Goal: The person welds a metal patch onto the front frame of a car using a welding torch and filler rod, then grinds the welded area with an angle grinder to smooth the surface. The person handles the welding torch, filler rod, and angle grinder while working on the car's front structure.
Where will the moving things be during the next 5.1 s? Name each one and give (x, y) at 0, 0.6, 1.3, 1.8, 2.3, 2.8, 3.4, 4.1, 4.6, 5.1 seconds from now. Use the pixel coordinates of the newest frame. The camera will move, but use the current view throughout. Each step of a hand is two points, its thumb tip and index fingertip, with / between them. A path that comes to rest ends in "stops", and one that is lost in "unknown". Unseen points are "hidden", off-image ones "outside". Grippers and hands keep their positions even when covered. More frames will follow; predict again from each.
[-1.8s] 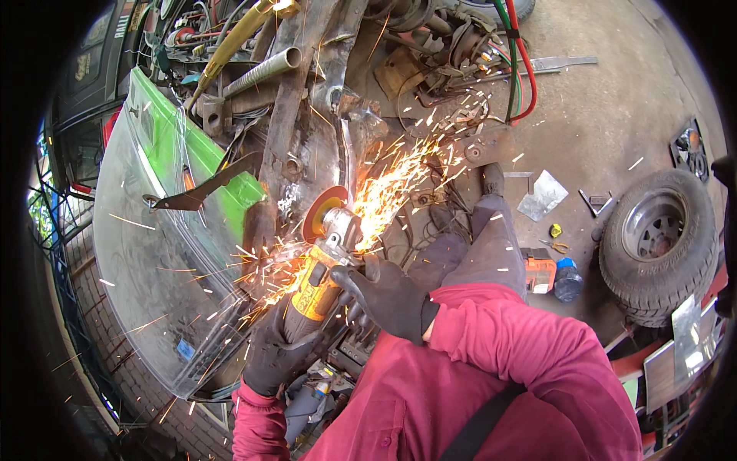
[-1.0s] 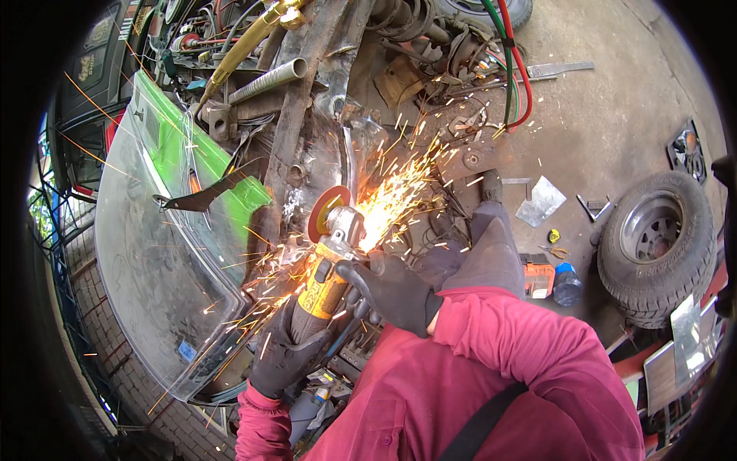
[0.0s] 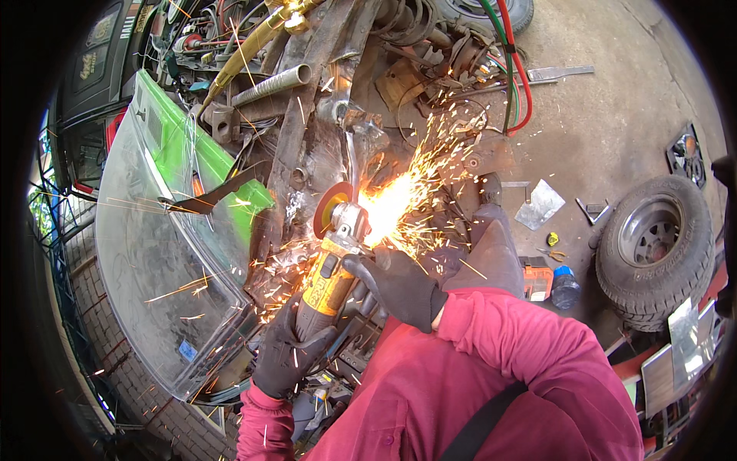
orange angle grinder: (333, 270) (333, 264) (333, 259) (330, 254) (328, 253) (326, 248) (327, 246) (350, 255) (400, 263) (398, 284)
left hand: (332, 334)/(311, 298) (334, 331)/(313, 294) (332, 326)/(311, 288) (332, 326)/(305, 285) (330, 324)/(303, 283) (328, 320)/(300, 278) (329, 318)/(304, 275) (349, 328)/(322, 284) (395, 325)/(365, 281) (396, 336)/(368, 297)
right hand: (343, 259)/(351, 279) (345, 252)/(351, 274) (345, 249)/(353, 269) (342, 244)/(352, 265) (341, 244)/(353, 262) (339, 238)/(351, 256) (340, 234)/(348, 254) (370, 243)/(373, 261) (422, 251)/(420, 266) (407, 286)/(410, 275)

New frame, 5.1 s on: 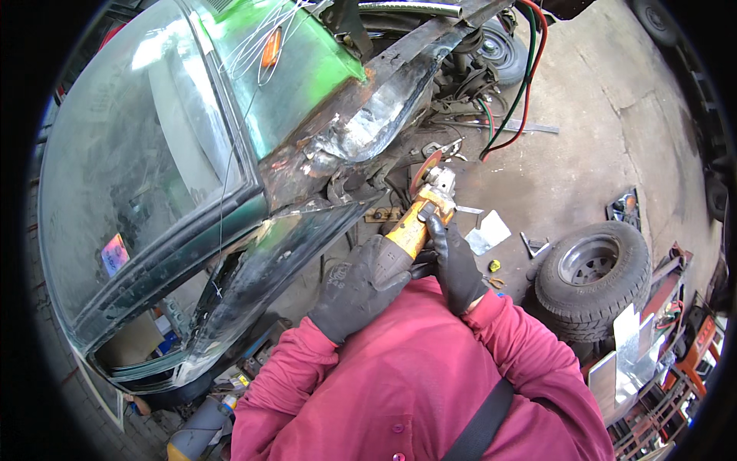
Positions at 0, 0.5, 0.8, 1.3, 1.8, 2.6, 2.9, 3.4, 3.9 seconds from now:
orange angle grinder: (416, 222) (407, 249) (432, 234) (572, 168) (602, 148) (515, 139) (490, 154) (467, 224) (423, 322)
left hand: (403, 282)/(373, 239) (402, 294)/(379, 248) (422, 282)/(393, 231) (531, 233)/(504, 184) (574, 212)/(541, 174) (523, 204)/(488, 178) (502, 211)/(465, 194) (488, 256)/(465, 262) (454, 325)/(445, 339)
right hand: (435, 218)/(421, 221) (442, 228)/(416, 242) (456, 218)/(434, 239) (545, 189)/(531, 184) (578, 160)/(559, 163) (516, 161)/(502, 165) (514, 188)/(491, 179) (564, 129)/(539, 121) (579, 107)/(549, 96)

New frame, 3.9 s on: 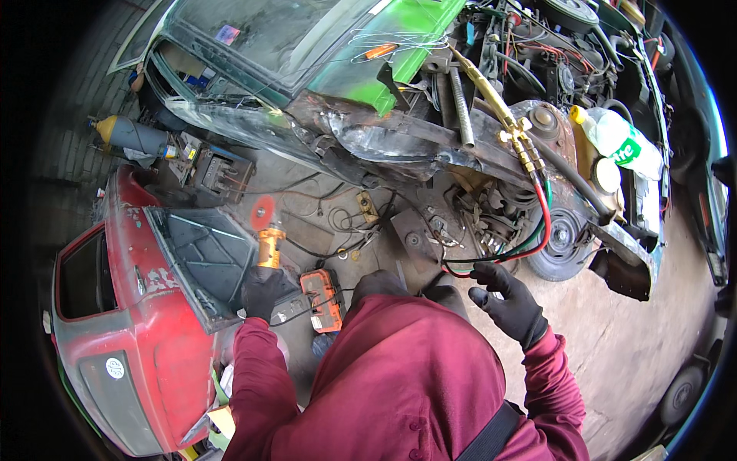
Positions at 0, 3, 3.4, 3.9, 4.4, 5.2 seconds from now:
orange angle grinder: (269, 245) (306, 234) stops
left hand: (278, 273)/(267, 272) (343, 259)/(338, 268) (355, 265)/(352, 272) (331, 267)/(328, 265) (325, 261)/(327, 257) (412, 211)/(419, 196)
right hand: (472, 295)/(475, 268) (264, 75)/(271, 46) (260, 77)/(269, 45) (243, 66)/(260, 31) (386, 275)/(379, 255) (502, 181)/(516, 145)

